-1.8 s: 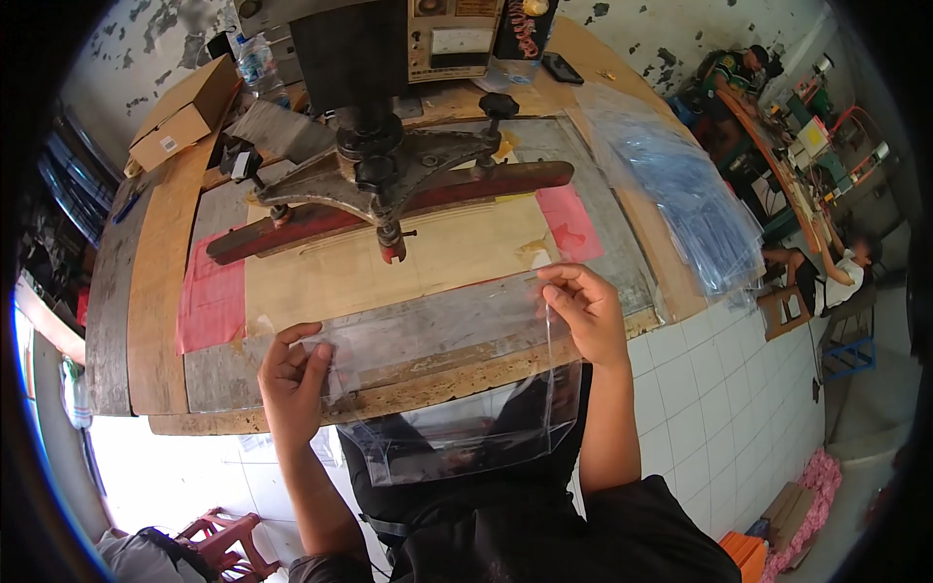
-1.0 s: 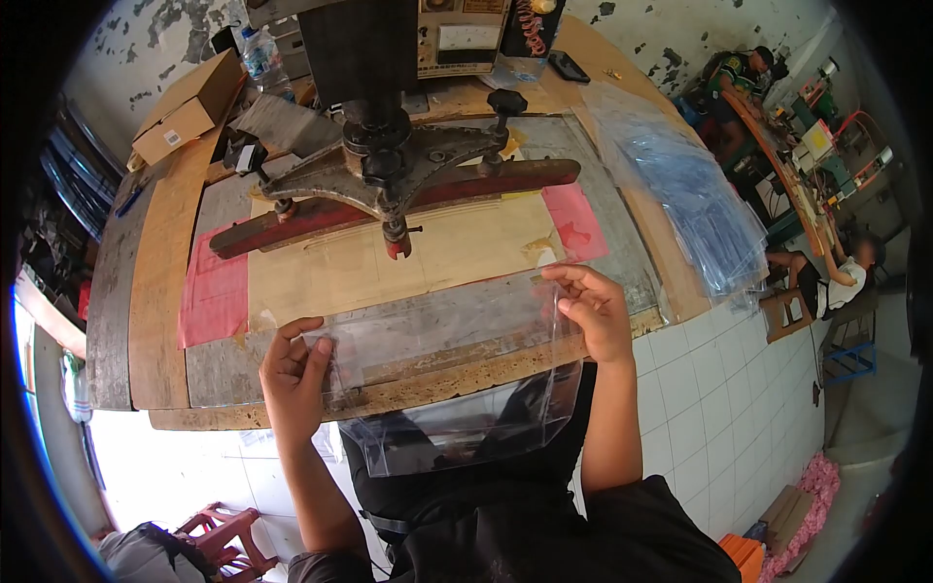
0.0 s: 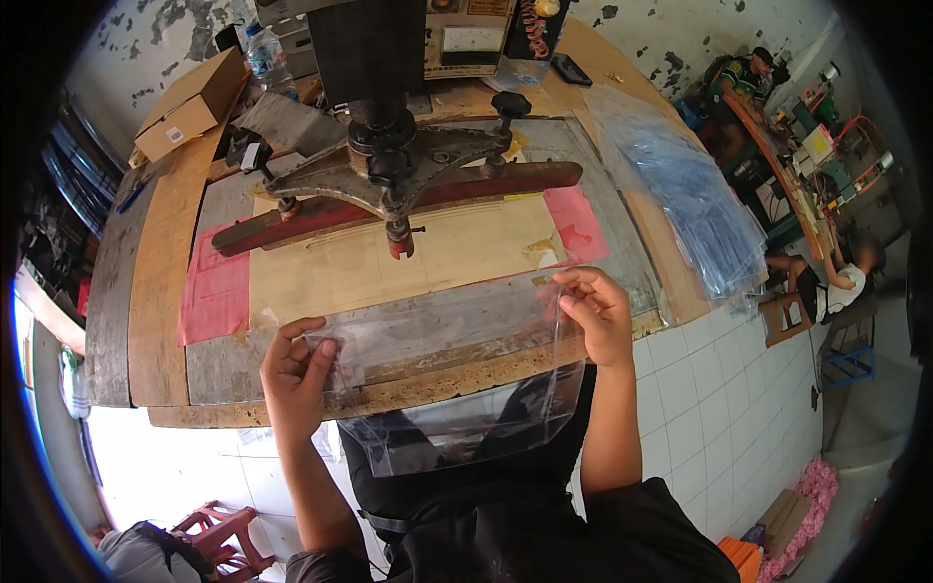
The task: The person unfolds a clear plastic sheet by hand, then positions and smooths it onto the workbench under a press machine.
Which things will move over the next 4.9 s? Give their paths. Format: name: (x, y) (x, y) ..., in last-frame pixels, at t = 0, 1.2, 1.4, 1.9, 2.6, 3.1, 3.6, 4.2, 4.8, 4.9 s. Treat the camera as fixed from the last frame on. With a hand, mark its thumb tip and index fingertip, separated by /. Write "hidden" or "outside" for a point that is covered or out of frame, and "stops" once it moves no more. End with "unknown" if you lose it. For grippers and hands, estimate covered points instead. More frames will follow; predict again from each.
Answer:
clear plastic sheet: (456, 375) (456, 403) (447, 401) (454, 393) (445, 404) (439, 407) (442, 401) stops
left hand: (329, 343)/(320, 323) (362, 363)/(364, 342) (429, 386)/(416, 339) (470, 402)/(445, 340) (453, 399)/(422, 334) (441, 405)/(405, 339) stops
right hand: (563, 302)/(555, 277) (552, 334)/(524, 315) (548, 338)/(521, 315) (487, 385)/(489, 323) (484, 382)/(495, 315) unknown

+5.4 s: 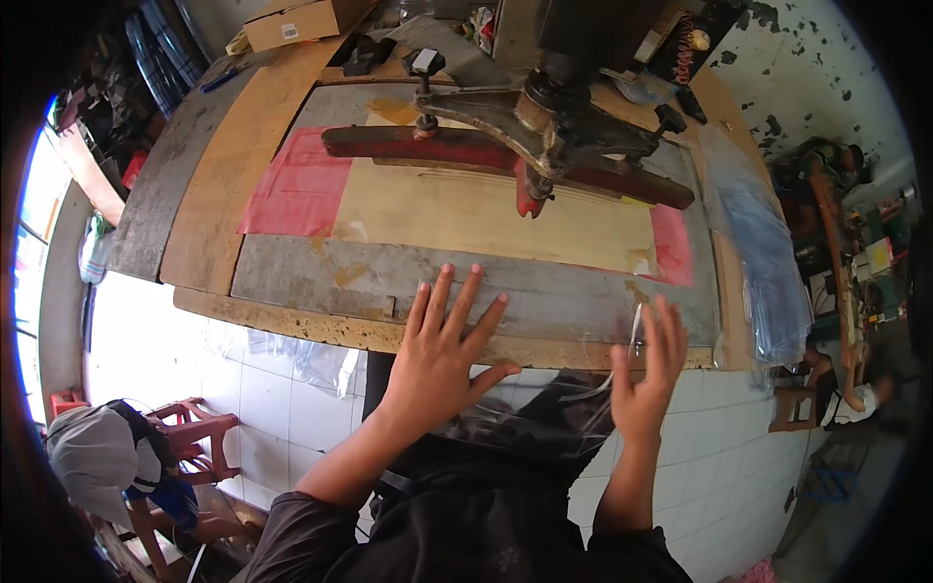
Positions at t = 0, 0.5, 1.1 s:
clear plastic sheet: (518, 376) (536, 380) (399, 429)
left hand: (515, 368)/(504, 297) (496, 373)/(481, 303) (271, 435)/(262, 417)
right hand: (611, 351)/(643, 307) (662, 369)/(674, 360) (558, 430)/(569, 386)

